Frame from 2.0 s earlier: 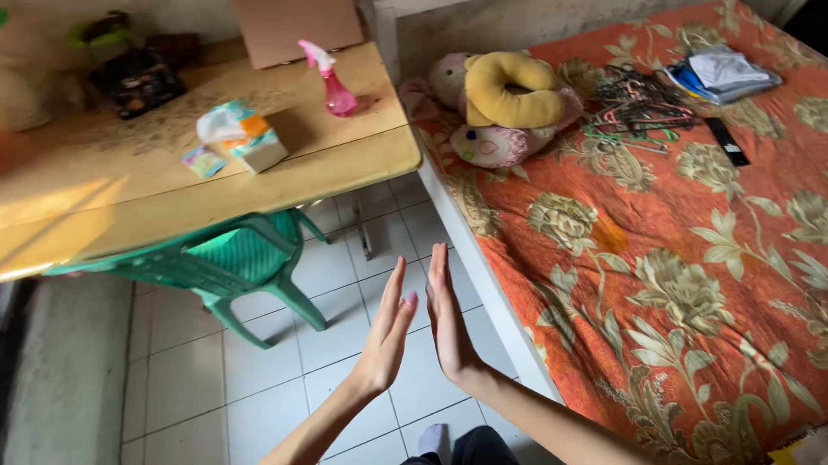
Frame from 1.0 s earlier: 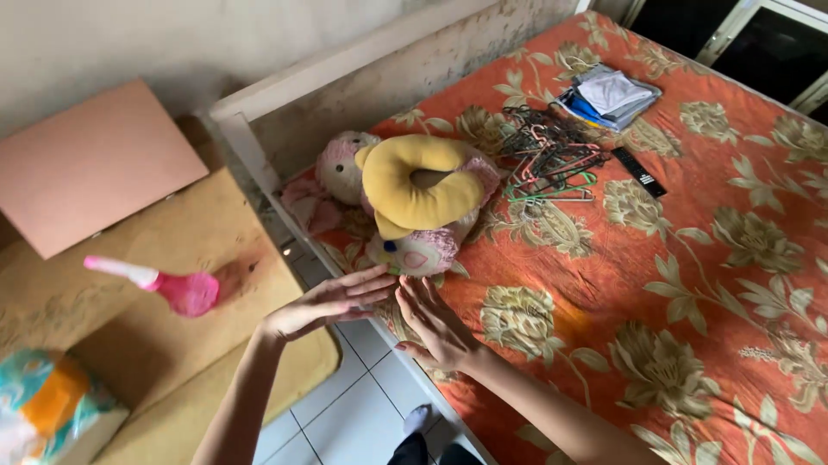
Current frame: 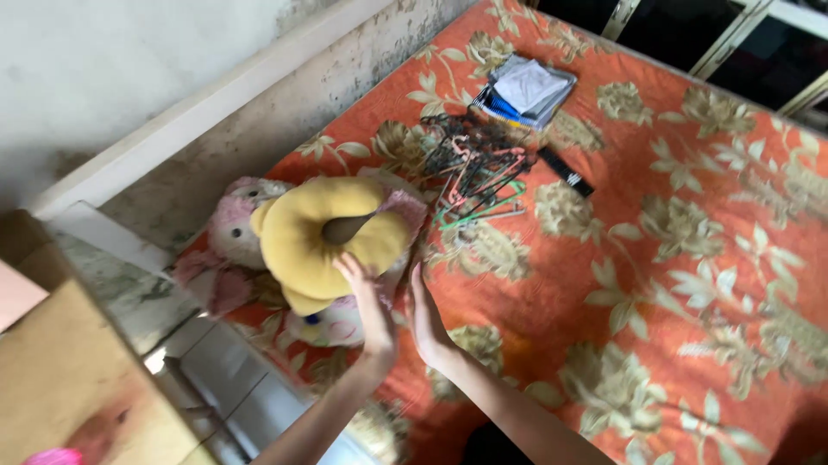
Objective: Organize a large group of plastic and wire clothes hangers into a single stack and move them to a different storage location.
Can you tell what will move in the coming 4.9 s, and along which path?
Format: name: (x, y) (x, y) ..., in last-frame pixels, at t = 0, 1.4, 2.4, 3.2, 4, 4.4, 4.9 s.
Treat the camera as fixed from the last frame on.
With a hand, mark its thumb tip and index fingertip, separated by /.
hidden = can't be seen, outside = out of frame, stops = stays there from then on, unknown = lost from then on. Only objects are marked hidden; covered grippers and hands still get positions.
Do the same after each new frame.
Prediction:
left hand: (355, 266)/(337, 260) (445, 159)/(434, 111) (425, 132)/(442, 129) (352, 147)/(379, 158) (422, 121)/(426, 122) (435, 147)/(436, 150) (436, 187)/(427, 186)
right hand: (423, 271)/(420, 264) (507, 203)/(499, 199) (425, 115)/(425, 98) (383, 144)/(373, 144) (470, 133)/(463, 128) (484, 157)/(478, 157) (456, 173)/(456, 177)

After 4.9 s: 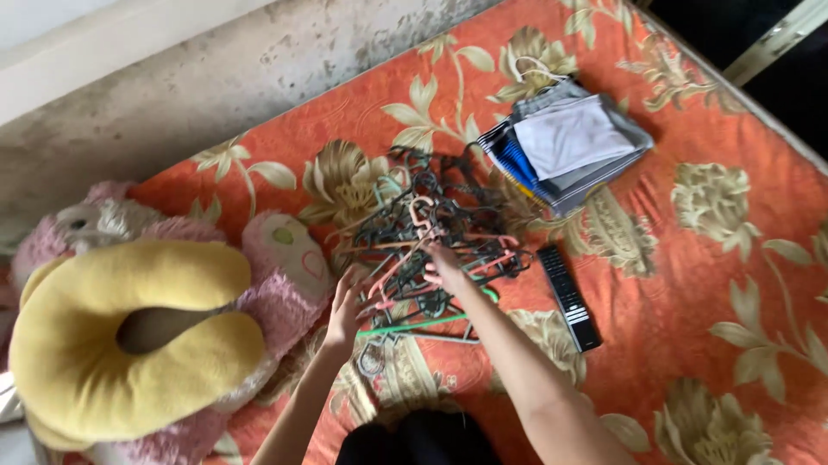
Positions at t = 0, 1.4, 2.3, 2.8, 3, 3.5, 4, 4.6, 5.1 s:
bunch of clothes hangers: (433, 252) (433, 252) (433, 252) (327, 315) (340, 331) (336, 319) (345, 323) (327, 321) (309, 315)
left hand: (354, 285)/(352, 268) (328, 297)/(349, 284) (333, 307)/(325, 272) (308, 302)/(321, 294) (295, 307)/(315, 296) (307, 304)/(326, 301) (302, 304)/(322, 291) (316, 303)/(330, 288) (268, 297)/(280, 303)
right hand: (422, 244)/(426, 243) (421, 291)/(420, 275) (339, 332)/(342, 329) (402, 310)/(405, 299) (412, 299)/(418, 289) (433, 298)/(436, 298) (422, 309)/(428, 303) (456, 330)/(457, 311) (391, 350)/(387, 333)

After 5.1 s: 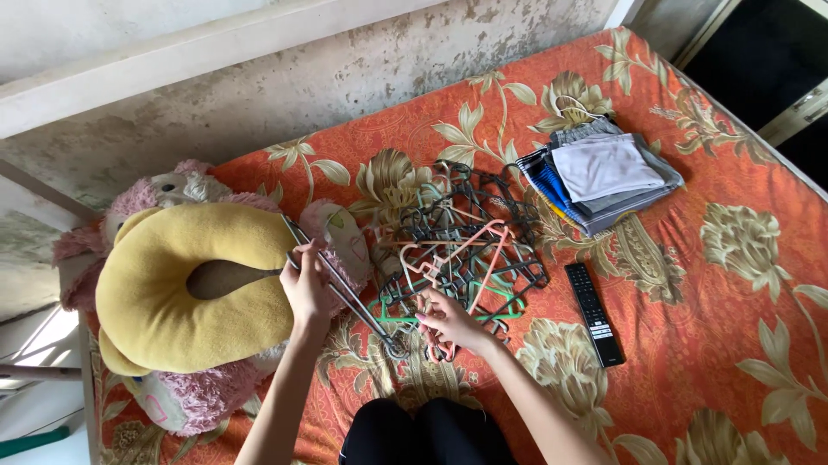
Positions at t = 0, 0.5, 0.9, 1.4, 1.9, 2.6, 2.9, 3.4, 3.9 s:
bunch of clothes hangers: (339, 284) (328, 258) (341, 286) (386, 280) (383, 274) (374, 294) (378, 288) (373, 275) (366, 287)
left hand: (311, 246)/(320, 255) (343, 238)/(354, 238) (344, 255)/(353, 246) (379, 244)/(380, 225) (368, 243)/(377, 238) (368, 254)/(379, 245) (383, 253)/(387, 233) (357, 231)/(368, 220) (358, 244)/(370, 240)
right hand: (417, 315)/(415, 299) (433, 293)/(433, 285) (435, 295)/(436, 290) (413, 292)/(410, 271) (438, 287)/(439, 279) (458, 232)/(462, 224) (407, 263)/(402, 252) (420, 279)/(425, 247) (448, 266)/(448, 259)

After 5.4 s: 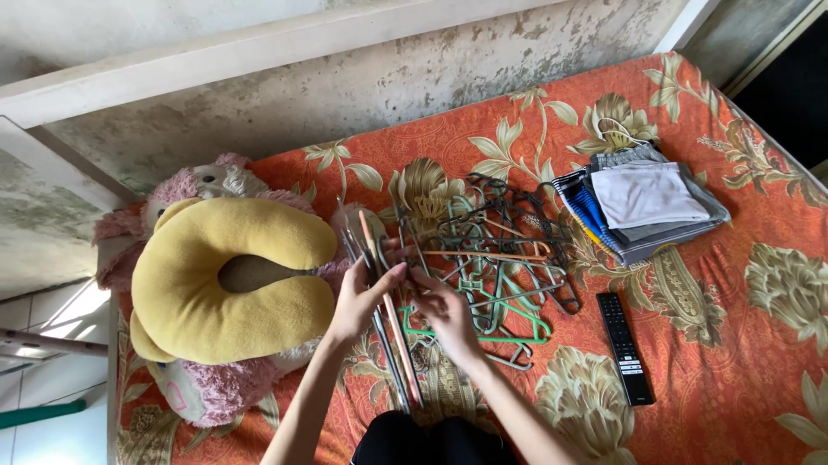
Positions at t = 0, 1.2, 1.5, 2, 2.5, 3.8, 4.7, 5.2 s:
bunch of clothes hangers: (386, 304) (399, 275) (393, 274) (393, 277) (386, 284) (381, 316) (379, 319) (402, 314)
left hand: (398, 268)/(396, 242) (372, 246)/(394, 247) (374, 244)/(394, 239) (390, 257)/(396, 246) (384, 257)/(388, 258) (389, 279)/(387, 254) (385, 281)/(386, 259) (398, 275)/(405, 271)
right hand: (416, 301)/(410, 278) (496, 260)/(492, 253) (462, 288)/(462, 285) (502, 286)/(513, 273) (485, 283)/(480, 274) (466, 299)/(464, 297) (457, 321)/(451, 323) (414, 321)/(415, 303)

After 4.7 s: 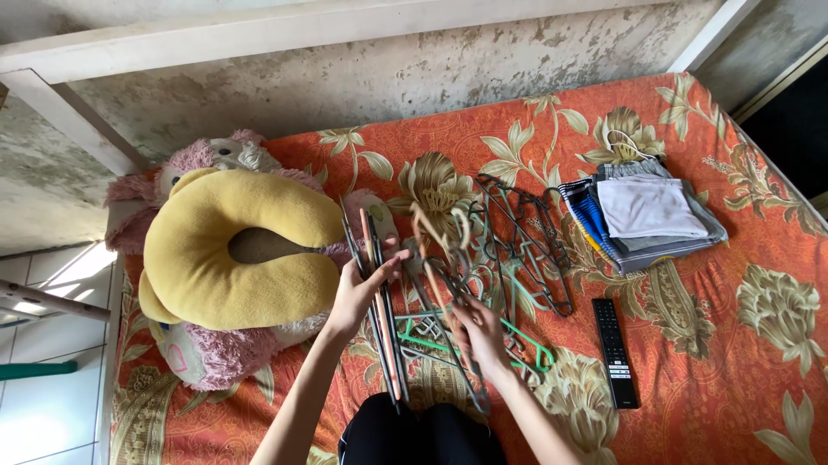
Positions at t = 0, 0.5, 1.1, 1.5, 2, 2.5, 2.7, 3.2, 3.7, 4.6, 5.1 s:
bunch of clothes hangers: (380, 300) (403, 297) (383, 284) (394, 279) (398, 286) (401, 282) (406, 280) (404, 288) (390, 281) (396, 261) (387, 265)
left hand: (390, 263)/(392, 242) (403, 257)/(410, 255) (381, 245)/(384, 241) (409, 251)/(398, 239) (412, 265)/(410, 245) (414, 263)/(411, 257) (400, 258)/(407, 251) (406, 256)/(413, 259) (390, 254)/(392, 256) (397, 242)/(398, 236) (386, 253)/(388, 247)
right hand: (456, 311)/(449, 313) (414, 306)/(416, 289) (444, 296)/(430, 290) (471, 336)/(469, 328) (422, 285)/(435, 278) (440, 303)/(437, 297) (474, 347)/(476, 331) (506, 323)/(508, 319) (501, 298)/(496, 290) (441, 275)/(439, 280) (474, 244)/(464, 240)

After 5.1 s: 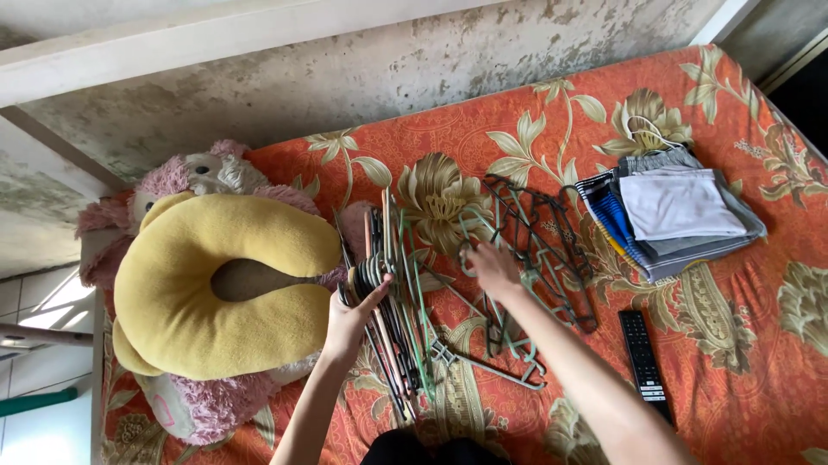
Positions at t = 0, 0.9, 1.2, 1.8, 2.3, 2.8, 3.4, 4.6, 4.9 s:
bunch of clothes hangers: (386, 300) (395, 324) (393, 329) (406, 319) (379, 337) (337, 333) (354, 319) (349, 323) (354, 334)
left hand: (384, 286)/(386, 278) (387, 293)/(386, 279) (406, 298)/(397, 293) (407, 305)/(410, 277) (372, 343)/(369, 289) (347, 296)/(349, 279) (367, 289)/(360, 277) (335, 274)/(342, 261) (362, 309)/(366, 291)
right hand: (482, 260)/(471, 255) (414, 303)/(404, 288) (410, 309)/(407, 291) (429, 310)/(408, 296) (385, 343)/(393, 329) (417, 297)/(419, 280) (365, 315)/(364, 269) (483, 254)/(479, 241) (436, 303)/(427, 294)

